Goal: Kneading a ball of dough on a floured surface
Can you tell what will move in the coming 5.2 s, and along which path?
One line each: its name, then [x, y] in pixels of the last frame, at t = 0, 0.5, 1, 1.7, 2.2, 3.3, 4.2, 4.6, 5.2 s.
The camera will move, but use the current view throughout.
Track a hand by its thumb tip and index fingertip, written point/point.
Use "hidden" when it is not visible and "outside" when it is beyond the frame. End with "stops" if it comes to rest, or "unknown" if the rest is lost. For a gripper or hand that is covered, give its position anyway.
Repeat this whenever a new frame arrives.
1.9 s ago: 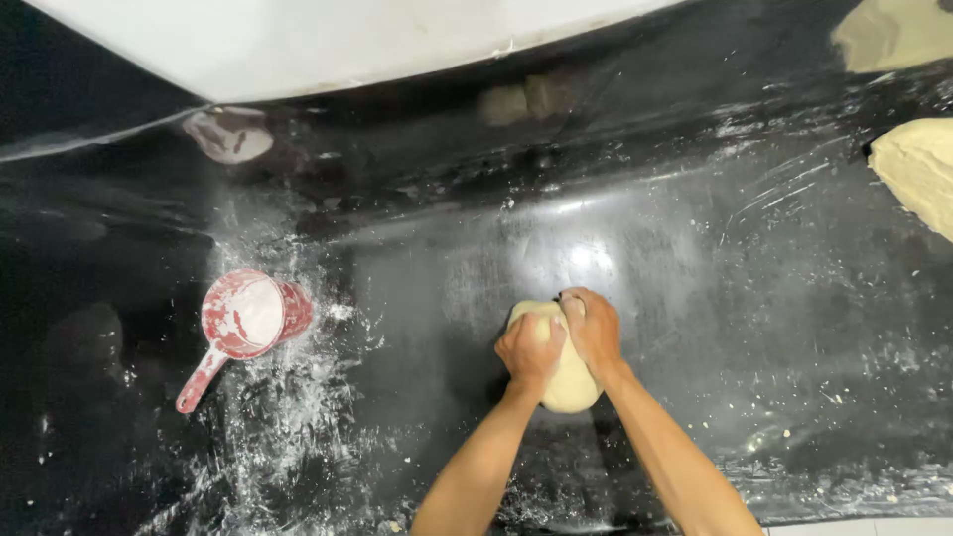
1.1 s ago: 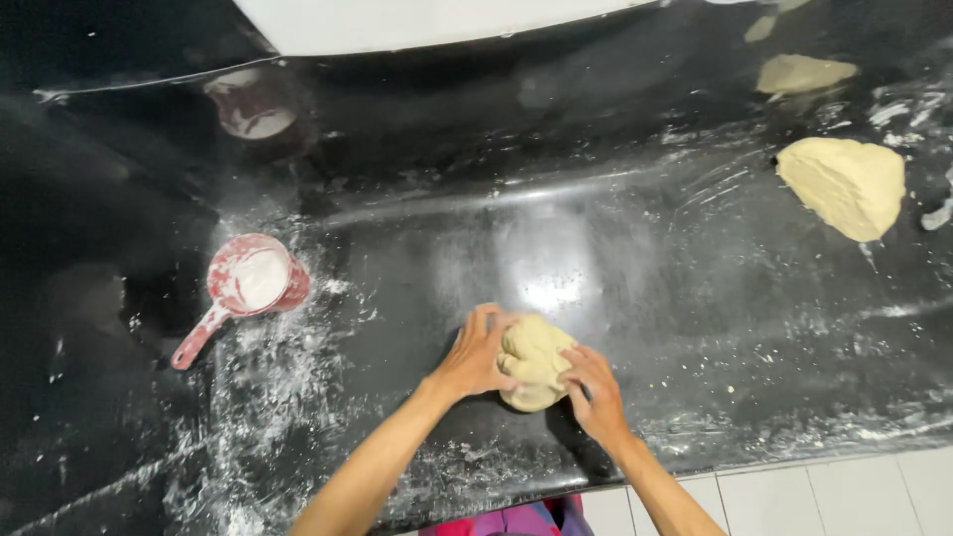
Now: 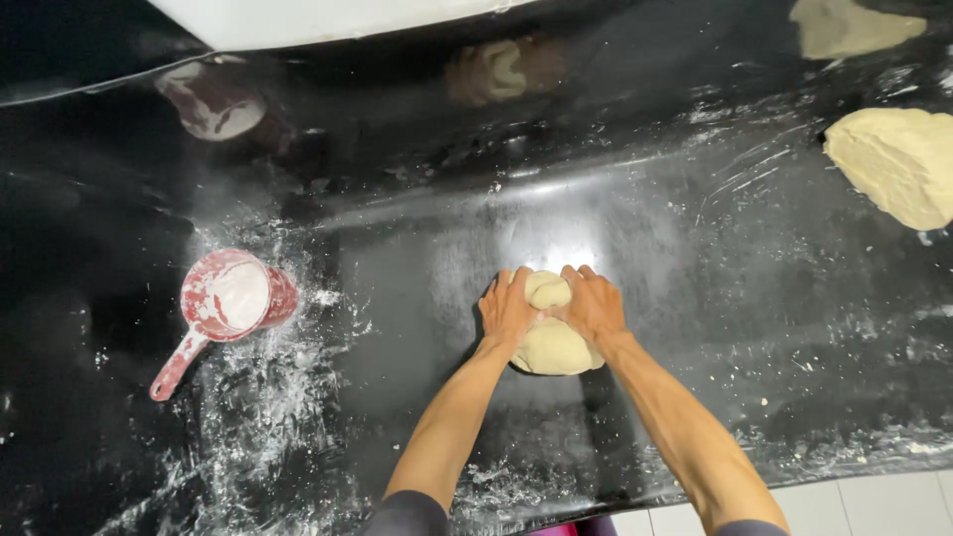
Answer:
ball of pale dough: [551, 328] [543, 376] [541, 394] [510, 334] [517, 316] [543, 356] [517, 329] [529, 379] [521, 384]
left hand: [543, 315]/[530, 282] [526, 384]/[527, 346] [500, 364]/[508, 353] [473, 281]/[484, 283] [466, 255]/[473, 253] [520, 319]/[533, 301] [485, 270]/[503, 273] [528, 316]/[523, 329] [490, 366]/[494, 340]
right hand: [549, 315]/[563, 286] [547, 399]/[561, 363] [554, 453]/[539, 426] [477, 325]/[488, 306] [511, 255]/[511, 252] [549, 392]/[563, 349] [500, 287]/[518, 279] [494, 435]/[503, 399] [535, 364]/[539, 341]

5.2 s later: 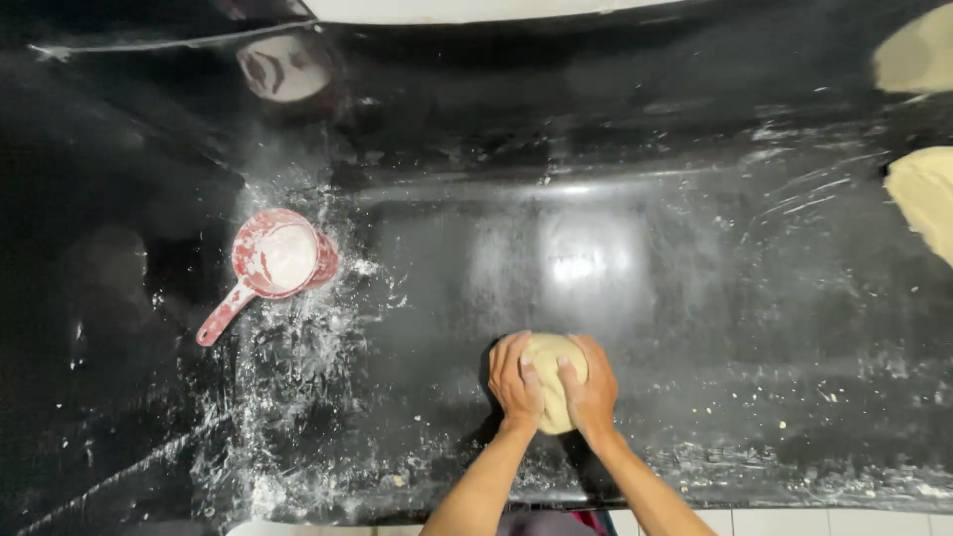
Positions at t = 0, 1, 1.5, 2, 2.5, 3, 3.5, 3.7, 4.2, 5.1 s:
ball of pale dough: [551, 380] [557, 371] [561, 356] [550, 314] [540, 334] [549, 371] [521, 332] [524, 311] [525, 352] [514, 340]
left hand: [525, 359]/[530, 334] [562, 395]/[546, 360] [529, 314]/[533, 302] [509, 270]/[517, 263] [514, 330]/[518, 306] [544, 370]/[526, 333] [493, 295]/[503, 286] [484, 276]/[492, 267] [499, 337]/[487, 314] [483, 290]/[485, 276]
right hand: [566, 362]/[571, 340] [573, 366]/[591, 352] [546, 364]/[593, 323] [549, 264]/[555, 254] [544, 329]/[564, 301] [555, 380]/[582, 340] [512, 290]/[532, 265] [509, 245]/[517, 243] [540, 346]/[548, 326] [482, 300]/[497, 289]

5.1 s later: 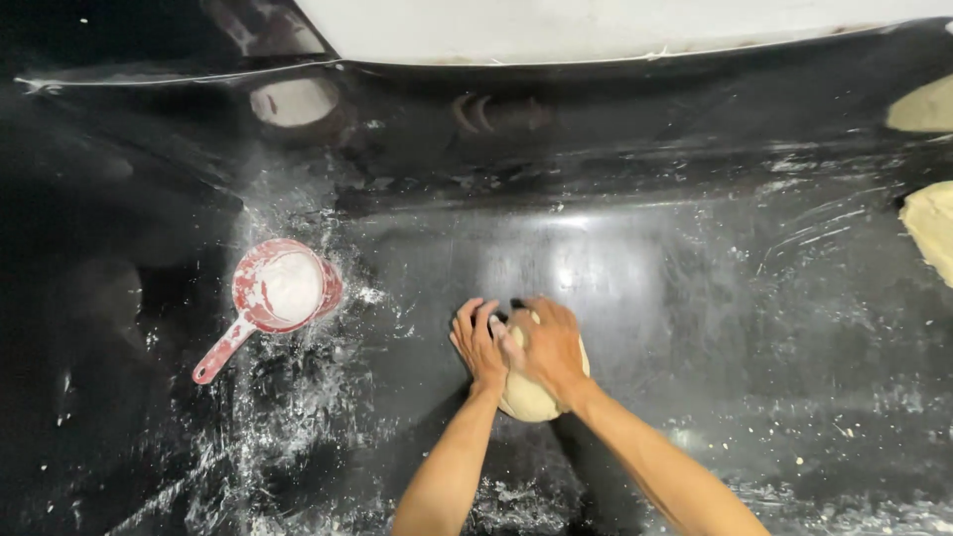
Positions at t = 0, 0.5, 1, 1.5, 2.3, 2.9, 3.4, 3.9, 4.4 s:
ball of pale dough: [530, 375] [528, 349] [562, 406] [624, 412] [633, 344] [603, 411] [580, 402] [572, 368] [558, 392]
left hand: [497, 321]/[499, 306] [488, 294]/[487, 281] [524, 412]/[498, 381] [617, 407]/[605, 381] [664, 297]/[651, 287] [695, 433]/[653, 444] [567, 375]/[554, 367] [543, 320]/[552, 302] [542, 347]/[550, 334]
right hand: [498, 335]/[513, 322] [520, 278]/[528, 288] [589, 430]/[605, 404] [657, 393]/[655, 363] [671, 299]/[659, 291] [639, 467]/[628, 462] [594, 368]/[605, 348] [564, 316]/[571, 300] [570, 353]/[576, 363]

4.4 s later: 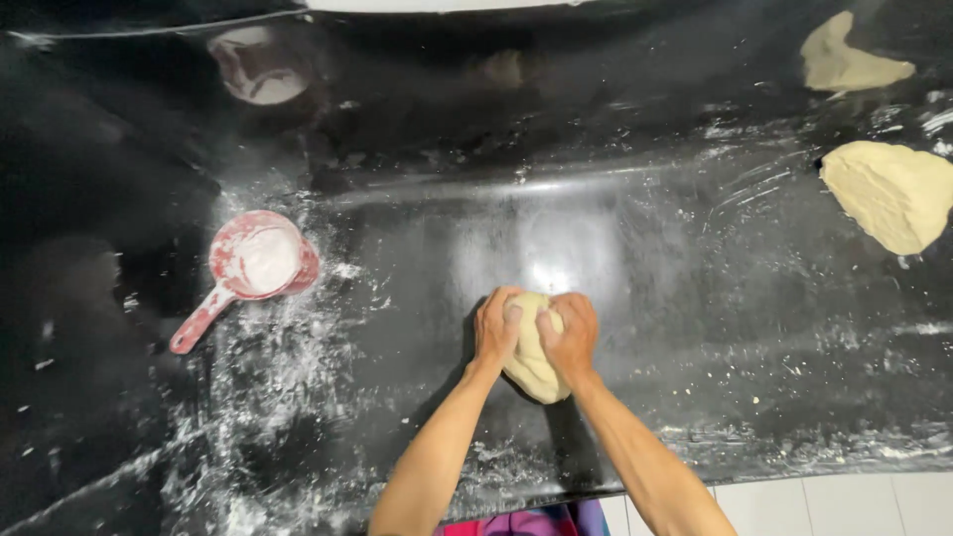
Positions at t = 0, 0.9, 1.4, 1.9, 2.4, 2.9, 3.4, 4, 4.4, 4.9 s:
ball of pale dough: [533, 347] [537, 381] [529, 362] [533, 348] [537, 350] [530, 333] [526, 318] [522, 318] [521, 336] [522, 325]
left hand: [515, 305]/[523, 294] [503, 366]/[510, 348] [485, 330]/[492, 322] [498, 314]/[497, 319] [502, 320]/[486, 305] [505, 306]/[505, 298] [490, 282]/[497, 287] [488, 271]/[492, 279] [513, 356]/[498, 306] [515, 306]/[500, 280]
right hand: [542, 308]/[548, 318] [538, 368]/[552, 336] [517, 318]/[535, 309] [549, 327]/[565, 325] [561, 371]/[571, 355] [545, 305]/[553, 298] [542, 277]/[548, 282] [547, 281]/[553, 294] [518, 355]/[554, 320] [525, 306]/[538, 284]

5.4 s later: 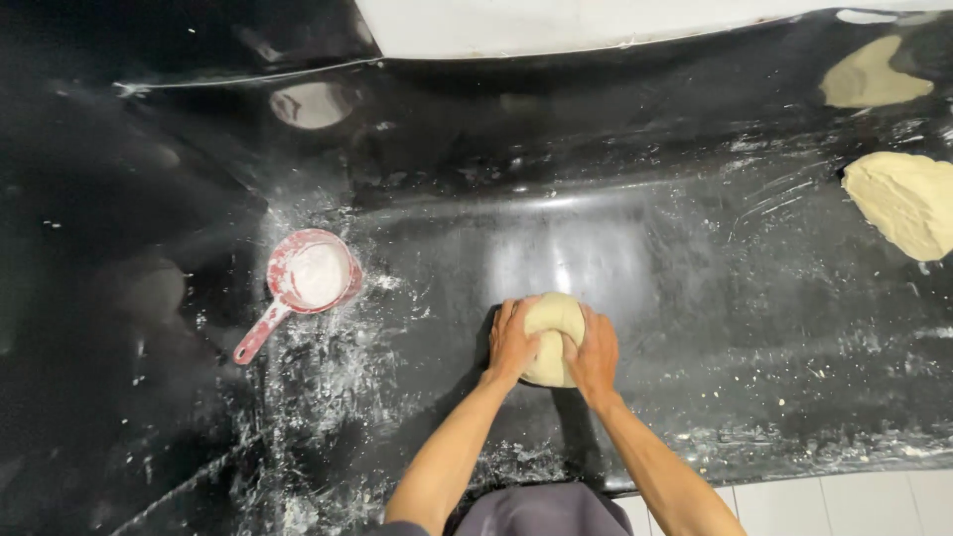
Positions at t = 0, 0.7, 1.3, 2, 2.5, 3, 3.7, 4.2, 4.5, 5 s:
ball of pale dough: [552, 338] [554, 364] [552, 336] [567, 355] [585, 319] [582, 316] [561, 378] [573, 354] [548, 339] [550, 362]
left hand: [538, 335]/[538, 301] [544, 376]/[539, 332] [538, 320]/[523, 292] [549, 351]/[543, 313] [581, 316]/[573, 269] [559, 305]/[558, 267] [529, 365]/[537, 354] [577, 312]/[573, 306] [528, 289]/[537, 282] [542, 407]/[505, 343]
right hand: [567, 336]/[584, 307] [556, 380]/[564, 320] [556, 315]/[573, 292] [570, 382]/[597, 309] [590, 340]/[620, 310] [589, 328]/[620, 305] [568, 330]/[559, 326] [579, 275]/[576, 278] [567, 296]/[566, 294] [532, 418]/[590, 363]

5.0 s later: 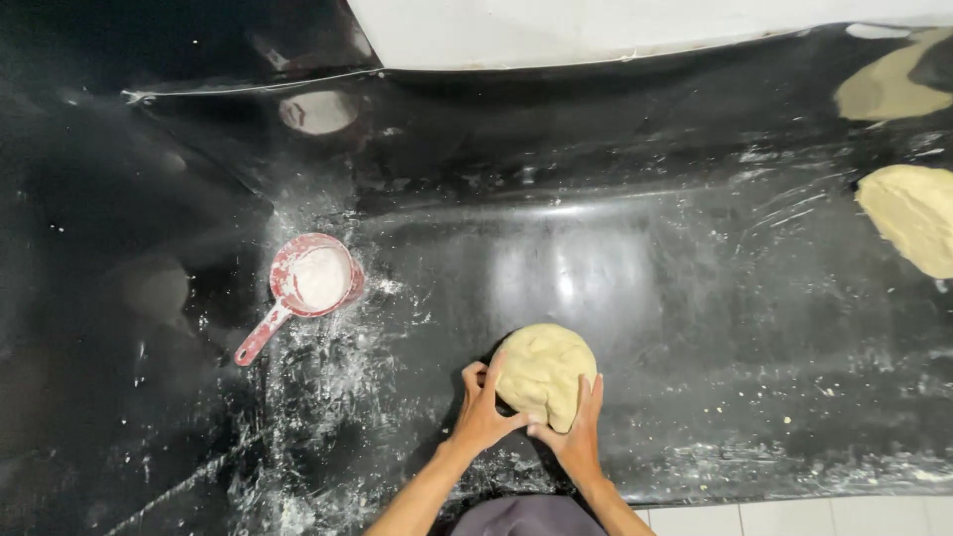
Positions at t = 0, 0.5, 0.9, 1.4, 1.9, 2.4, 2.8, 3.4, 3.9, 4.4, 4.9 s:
ball of pale dough: [545, 374] [545, 331] [547, 315] [529, 369] [572, 347] [560, 326] [556, 347] [564, 366] [551, 308] [565, 298] [566, 369]
left hand: [535, 419]/[500, 353] [546, 307]/[522, 285] [532, 276]/[511, 280] [506, 351]/[499, 362] [584, 329]/[560, 325] [562, 300]/[537, 292] [557, 333]/[545, 306] [552, 329]/[550, 314] [537, 246]/[542, 249] [556, 245]/[556, 250] [560, 311]/[549, 338]
right hand: [526, 429]/[587, 376] [556, 311]/[564, 306] [590, 283]/[574, 287] [569, 330]/[560, 320] [604, 328]/[594, 316] [586, 280]/[576, 278] [587, 337]/[583, 341] [545, 424]/[598, 370] [553, 287]/[564, 263] [596, 260]/[597, 242] [589, 381]/[583, 363]

